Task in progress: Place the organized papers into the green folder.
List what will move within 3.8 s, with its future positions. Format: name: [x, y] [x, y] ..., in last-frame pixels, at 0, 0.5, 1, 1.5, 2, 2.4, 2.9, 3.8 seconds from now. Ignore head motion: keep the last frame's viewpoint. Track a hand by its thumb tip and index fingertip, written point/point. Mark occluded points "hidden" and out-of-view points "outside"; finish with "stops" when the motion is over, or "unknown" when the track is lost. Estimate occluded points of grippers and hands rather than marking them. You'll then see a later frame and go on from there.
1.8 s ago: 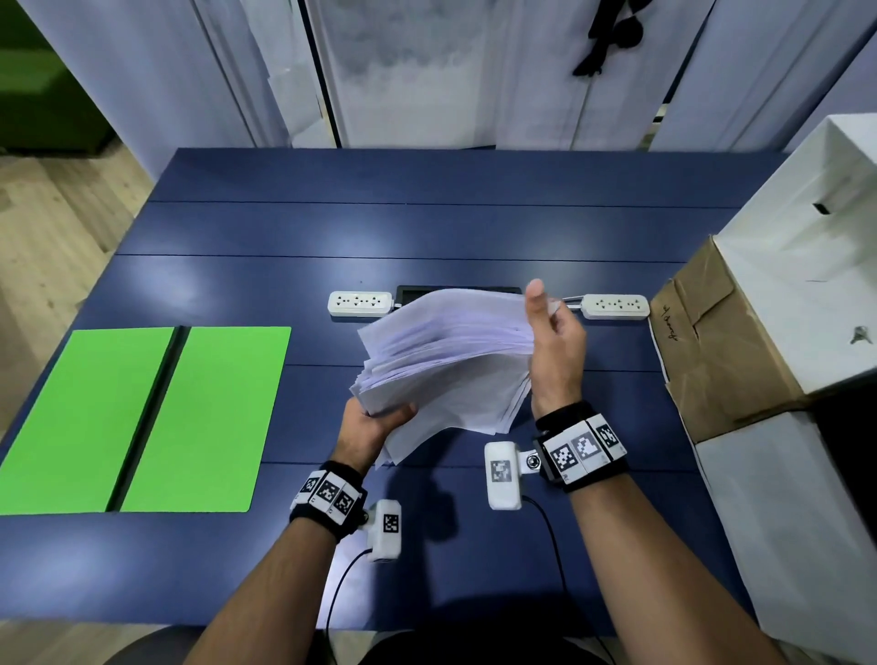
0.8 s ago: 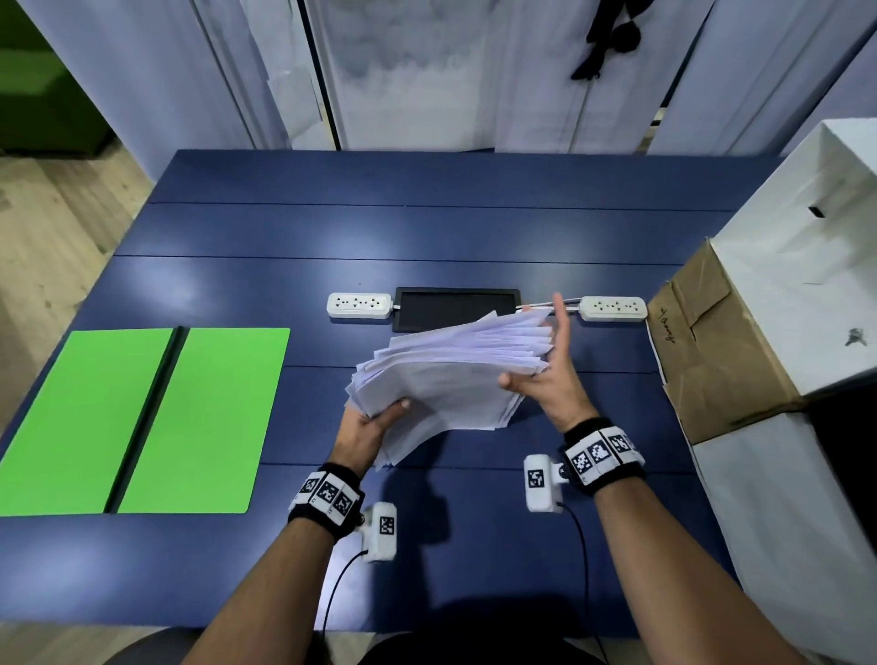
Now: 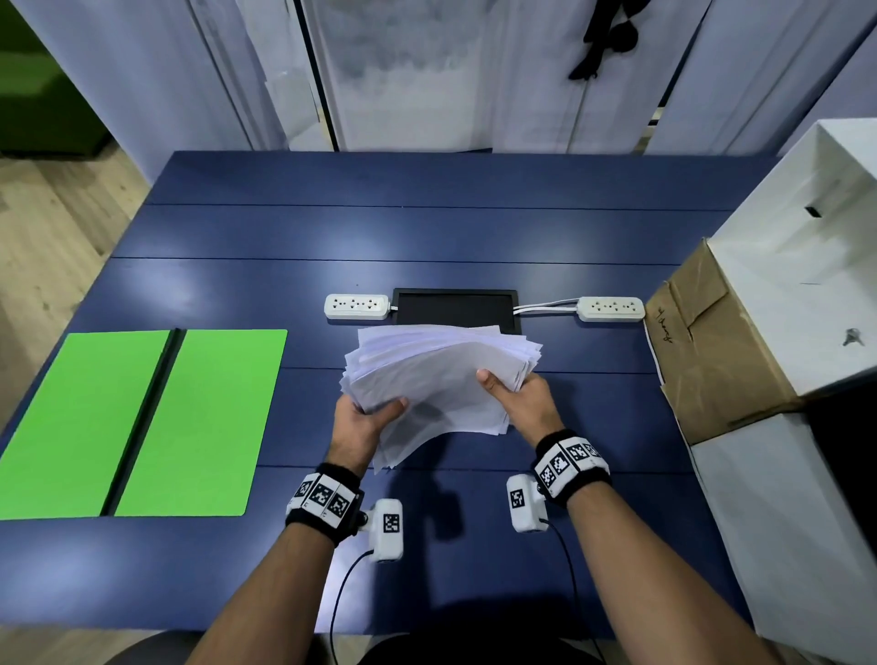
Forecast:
stack of white papers: [438, 384] [444, 391] [446, 389] [442, 387] [443, 387] [462, 387] [455, 382] [451, 400]
left hand: [406, 405]/[399, 382] [383, 339]/[380, 377] [380, 355]/[394, 360] [375, 352]/[394, 360] [419, 357]/[394, 347] [444, 354]/[454, 347] [382, 383]/[381, 368] [381, 441]/[371, 412]
right hand: [480, 369]/[483, 375] [486, 374]/[506, 361] [509, 337]/[519, 341] [518, 338]/[518, 339] [488, 353]/[500, 348] [489, 357]/[510, 344] [535, 383]/[545, 359] [519, 427]/[531, 390]

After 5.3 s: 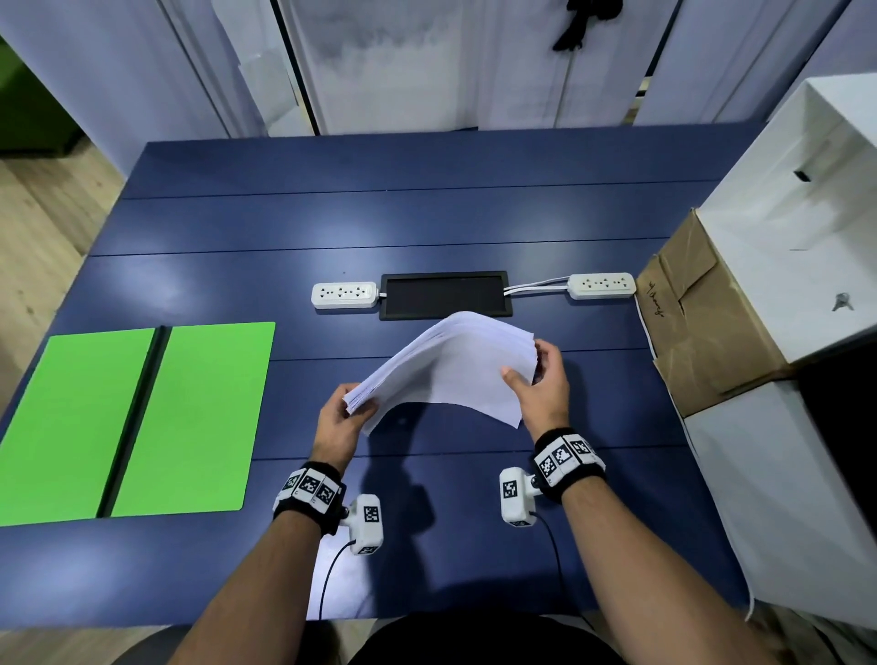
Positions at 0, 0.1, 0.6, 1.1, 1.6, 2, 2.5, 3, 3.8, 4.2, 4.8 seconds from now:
stack of white papers: [449, 366] [448, 369] [446, 398] [449, 392] [452, 392] [451, 394] [448, 388] [472, 390] [445, 349] [445, 379] [450, 378]
left hand: [377, 403]/[373, 396] [380, 404]/[374, 391] [383, 431]/[382, 418] [369, 401]/[362, 400] [369, 398]/[370, 398] [364, 394]/[366, 395] [355, 372]/[358, 382] [449, 368]/[457, 358] [406, 376]/[404, 365] [416, 381]/[405, 364] [386, 341]/[398, 362]
right hand: [505, 372]/[524, 346] [511, 386]/[520, 356] [502, 413]/[511, 394] [521, 370]/[527, 372] [538, 360]/[535, 375] [537, 359]/[533, 369] [515, 384]/[525, 373] [523, 383]/[532, 382] [484, 352]/[489, 343] [479, 380]/[492, 361] [519, 340]/[508, 345]

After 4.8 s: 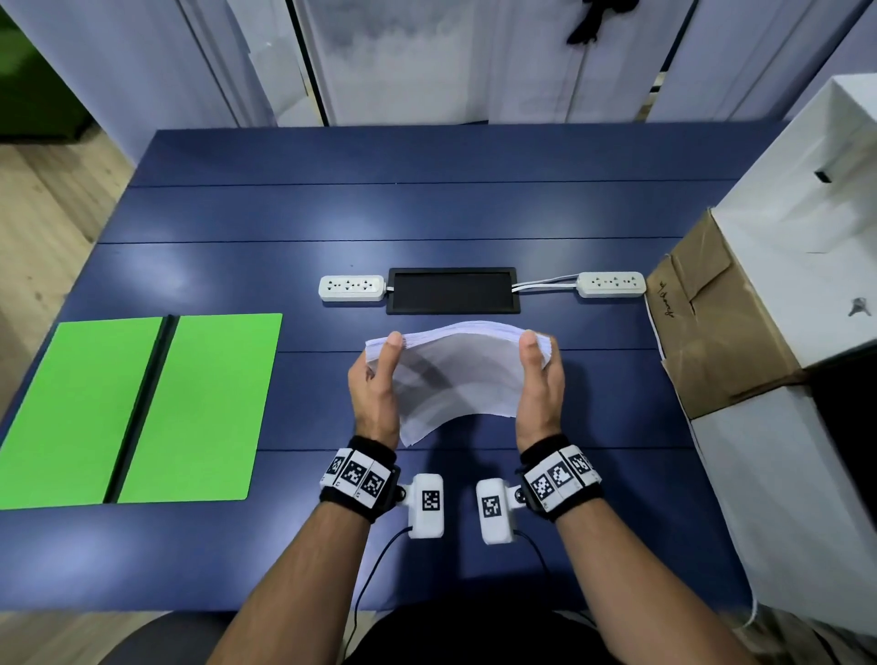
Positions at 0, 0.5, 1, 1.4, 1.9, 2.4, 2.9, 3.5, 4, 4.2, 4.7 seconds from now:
stack of white papers: [459, 374] [456, 374] [448, 381] [453, 364] [449, 394] [423, 455] [439, 456] [485, 459] [505, 460] [484, 447] [454, 436]
green folder: [141, 409] [141, 409] [141, 409] [141, 409] [141, 409] [141, 409] [122, 408] [301, 452] [348, 451] [382, 446] [395, 443]
left hand: [395, 335]/[406, 357] [424, 377]/[411, 358] [420, 397]/[415, 380] [427, 400]/[418, 384] [424, 427]/[419, 413] [394, 464]/[391, 451] [252, 463]/[232, 444] [405, 528]/[414, 490] [333, 512]/[311, 455] [362, 504]/[345, 444] [374, 502]/[357, 442]
right hand: [530, 338]/[518, 342] [498, 358]/[515, 341] [480, 379]/[495, 371] [492, 379]/[496, 365] [489, 404]/[491, 384] [454, 454]/[455, 433] [469, 455]/[475, 430] [513, 458]/[521, 433] [532, 459]/[537, 435] [511, 448]/[515, 426] [483, 434]/[487, 418]

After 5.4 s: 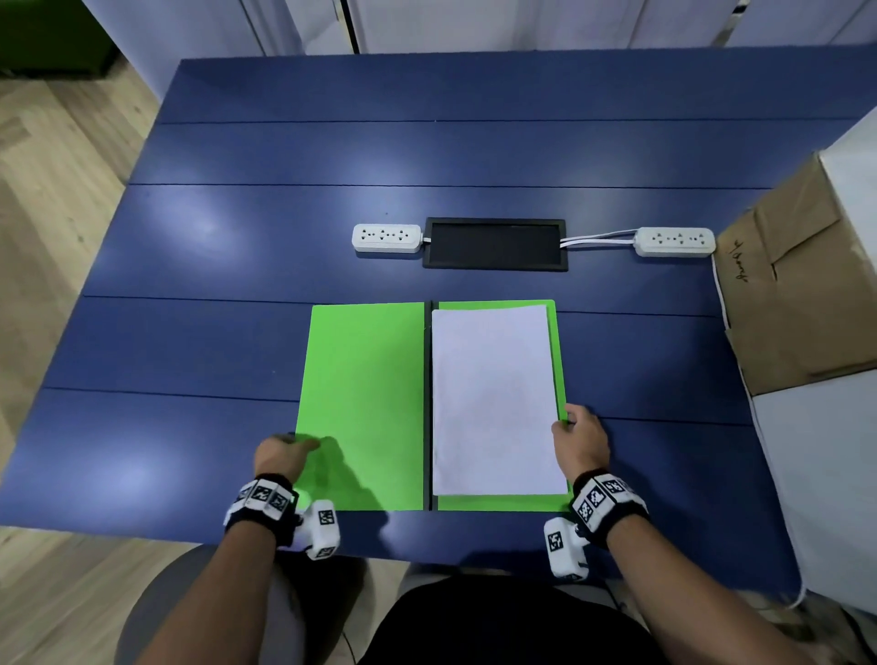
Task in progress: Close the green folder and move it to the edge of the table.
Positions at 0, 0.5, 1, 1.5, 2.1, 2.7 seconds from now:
green folder: [430, 404] [451, 410] [505, 404] [502, 404] [379, 392] [267, 373]
left hand: [319, 444]/[299, 450] [381, 421]/[375, 429] [496, 457]/[491, 427] [465, 432]/[439, 436] [336, 420]/[306, 408] [317, 401]/[276, 361]
right hand: [562, 426]/[565, 409] [568, 421]/[564, 412] [567, 419]/[567, 420] [565, 435]/[565, 421] [542, 433]/[545, 413] [504, 427]/[514, 385]

